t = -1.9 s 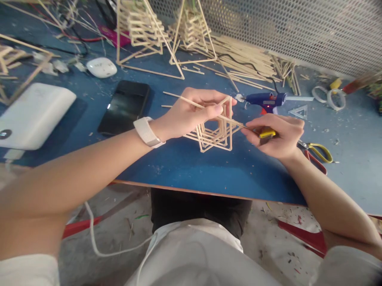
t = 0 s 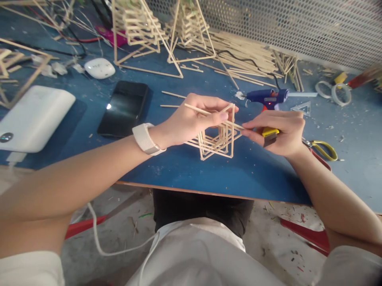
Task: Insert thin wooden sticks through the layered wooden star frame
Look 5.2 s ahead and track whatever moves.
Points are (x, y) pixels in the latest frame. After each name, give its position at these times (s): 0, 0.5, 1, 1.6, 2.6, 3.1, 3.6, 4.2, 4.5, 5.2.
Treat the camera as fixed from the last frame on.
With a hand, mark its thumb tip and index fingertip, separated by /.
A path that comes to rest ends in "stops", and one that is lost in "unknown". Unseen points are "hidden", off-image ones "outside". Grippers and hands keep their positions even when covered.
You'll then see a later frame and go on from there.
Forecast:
layered wooden star frame: (215, 134) (214, 134) (213, 134) (213, 134) (198, 152) stops
thin wooden stick: (216, 117) (216, 118) (215, 116) (217, 118) (216, 145) stops
yellow utility knife: (270, 134) (269, 133) (267, 138) (269, 138) (240, 152) (239, 157) (239, 158) (238, 158) (238, 158) (235, 161)
left hand: (232, 116)/(237, 113) (232, 115)/(237, 112) (231, 116)/(235, 114) (229, 117)/(235, 114) (218, 140)/(226, 142) (222, 139)/(227, 141) stops
right hand: (243, 134)/(244, 131) (242, 132)/(243, 131) (240, 136)/(241, 135) (244, 139)/(245, 134) (240, 156)/(240, 151) (239, 161)/(239, 157) (239, 161)/(241, 157) (238, 161)/(242, 158) (238, 162)/(242, 158) (240, 165)/(245, 158)

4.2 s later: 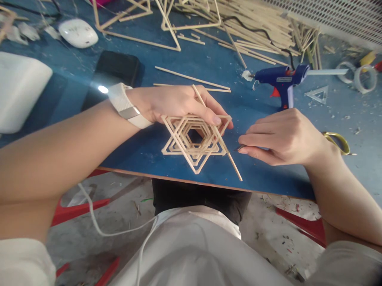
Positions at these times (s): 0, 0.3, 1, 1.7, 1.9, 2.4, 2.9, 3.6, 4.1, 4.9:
left hand: (224, 124)/(231, 127) (224, 124)/(230, 128) (224, 126)/(230, 129) (224, 129)/(233, 129) (225, 128)/(232, 130) (222, 127)/(232, 130) (218, 126)/(232, 128) (219, 125)/(229, 128) (221, 126)/(230, 127) (218, 131)/(231, 130)

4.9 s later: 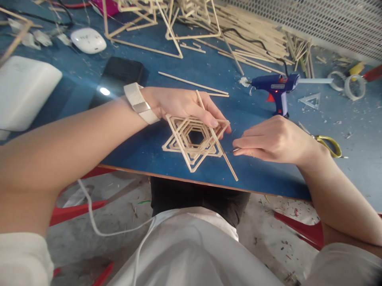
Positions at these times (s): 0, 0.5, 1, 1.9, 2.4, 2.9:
layered wooden star frame: (195, 139) (194, 138) (194, 138) (216, 108) (210, 104) (178, 25)
thin wooden stick: (217, 136) (213, 136) (214, 136) (221, 97) (229, 86) (230, 91)
yellow utility knife: (236, 149) (251, 140) (239, 147) (302, 114) (296, 110) (276, 134)
left hand: (216, 131)/(227, 132) (215, 131)/(227, 131) (217, 128)/(227, 129) (223, 79)/(243, 68) (225, 70)/(235, 68) (189, 23)/outside
right hand: (237, 155)/(239, 150) (248, 143)/(250, 141) (237, 152)/(237, 150) (255, 118)/(259, 121) (258, 113)/(264, 116) (253, 123)/(259, 124)

